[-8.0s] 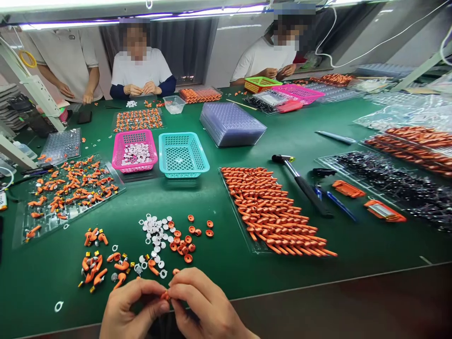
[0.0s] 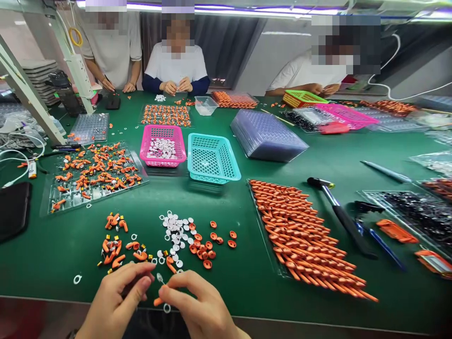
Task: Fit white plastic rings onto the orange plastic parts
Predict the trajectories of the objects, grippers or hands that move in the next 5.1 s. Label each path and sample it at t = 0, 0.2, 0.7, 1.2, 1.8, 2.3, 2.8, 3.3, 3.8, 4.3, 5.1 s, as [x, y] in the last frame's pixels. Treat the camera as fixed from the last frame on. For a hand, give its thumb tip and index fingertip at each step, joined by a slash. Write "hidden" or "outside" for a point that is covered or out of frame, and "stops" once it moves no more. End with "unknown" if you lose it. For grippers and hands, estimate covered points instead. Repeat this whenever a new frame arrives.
orange curved plastic part: [160, 299] [167, 307] [175, 295] [186, 293] [193, 305] [198, 312] [216, 301] [233, 288] [232, 288] [212, 301] [211, 301]
small white plastic disc: hidden hidden hidden hidden hidden hidden hidden hidden [185, 257] [188, 294] [190, 296]
left hand: [150, 280]/[156, 271] [167, 287]/[168, 285] [169, 292]/[166, 291] [162, 296]/[167, 290] [183, 315]/[176, 317] [181, 317]/[177, 331] unknown
right hand: [175, 292]/[159, 295] [183, 308]/[166, 311] [173, 301]/[173, 287] [184, 294]/[175, 296] [179, 315]/[182, 321] [178, 327]/[187, 328] [202, 303]/[202, 310] [219, 278]/[218, 289] [218, 281]/[215, 292] [198, 296]/[200, 307] [195, 295]/[195, 304]

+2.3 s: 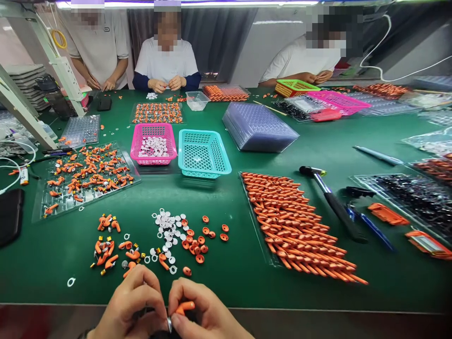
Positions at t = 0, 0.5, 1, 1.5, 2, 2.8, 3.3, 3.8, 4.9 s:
orange curved plastic part: [186, 307] [204, 295] [222, 282] [220, 282] [201, 295] [200, 295] [204, 307] [224, 309] hidden
round orange cap: [187, 271] [187, 271] [187, 271] [187, 271] [187, 271] [187, 271] [187, 271] [187, 271] [171, 284]
small white plastic disc: hidden hidden hidden [176, 254] [178, 291] [179, 292] [183, 306] [204, 303] hidden
right hand: [167, 323]/[176, 323] [189, 298]/[191, 305] [208, 273]/[208, 284] [206, 276]/[204, 286] [187, 292]/[190, 303] [184, 290]/[184, 299] [189, 302]/[186, 313] [215, 303]/[209, 312] unknown

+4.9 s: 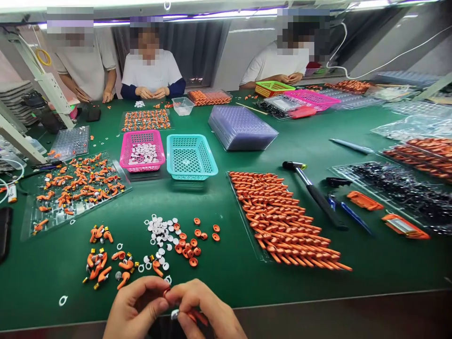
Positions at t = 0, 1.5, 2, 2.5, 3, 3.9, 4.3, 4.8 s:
orange curved plastic part: hidden [190, 304] [189, 301] [180, 301] [191, 312] [182, 307] [172, 306] [174, 311]
round orange cap: [166, 293] [168, 303] [168, 305] [168, 311] [167, 309] [166, 307] [164, 303] [170, 311]
left hand: [170, 299]/[168, 289] [171, 308]/[170, 301] [172, 307]/[172, 305] [168, 315]/[174, 309] [168, 316]/[178, 313] [170, 314]/[170, 301] [169, 311]/[167, 300] [174, 315]/[173, 308]

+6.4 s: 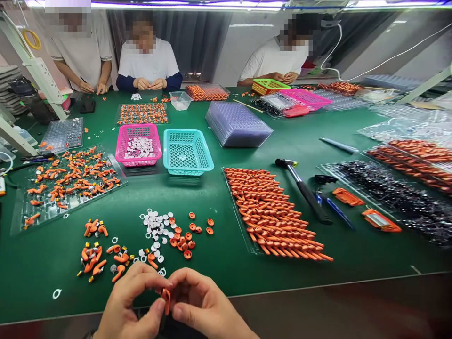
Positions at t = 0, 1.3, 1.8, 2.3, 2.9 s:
orange curved plastic part: [167, 300] [180, 291] [176, 302] [174, 316] [173, 319]
left hand: [163, 295]/[171, 287] [165, 299]/[169, 304] [171, 297]/[168, 304] [169, 296]/[168, 297] [170, 302]/[172, 297]
right hand: [172, 316]/[168, 293] [166, 307]/[172, 288] [165, 306]/[170, 294] [168, 303]/[166, 302] [175, 300]/[166, 302]

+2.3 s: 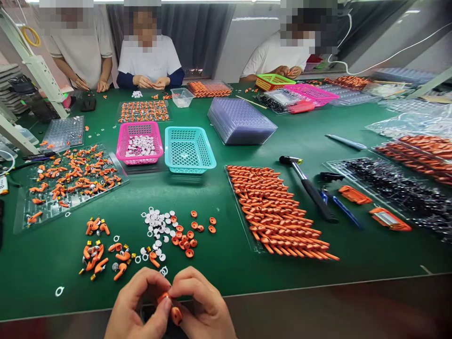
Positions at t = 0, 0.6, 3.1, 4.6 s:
orange curved plastic part: [176, 315] [175, 318] [160, 268] [143, 216]
round orange cap: [163, 298] [168, 298] [160, 266] [141, 212]
left hand: [171, 295]/[170, 296] [172, 300]/[173, 295] [157, 270]/[164, 268] [141, 212]/[146, 209]
right hand: [170, 301]/[168, 300] [177, 298]/[168, 301] [169, 266]/[162, 273] [142, 213]/[142, 212]

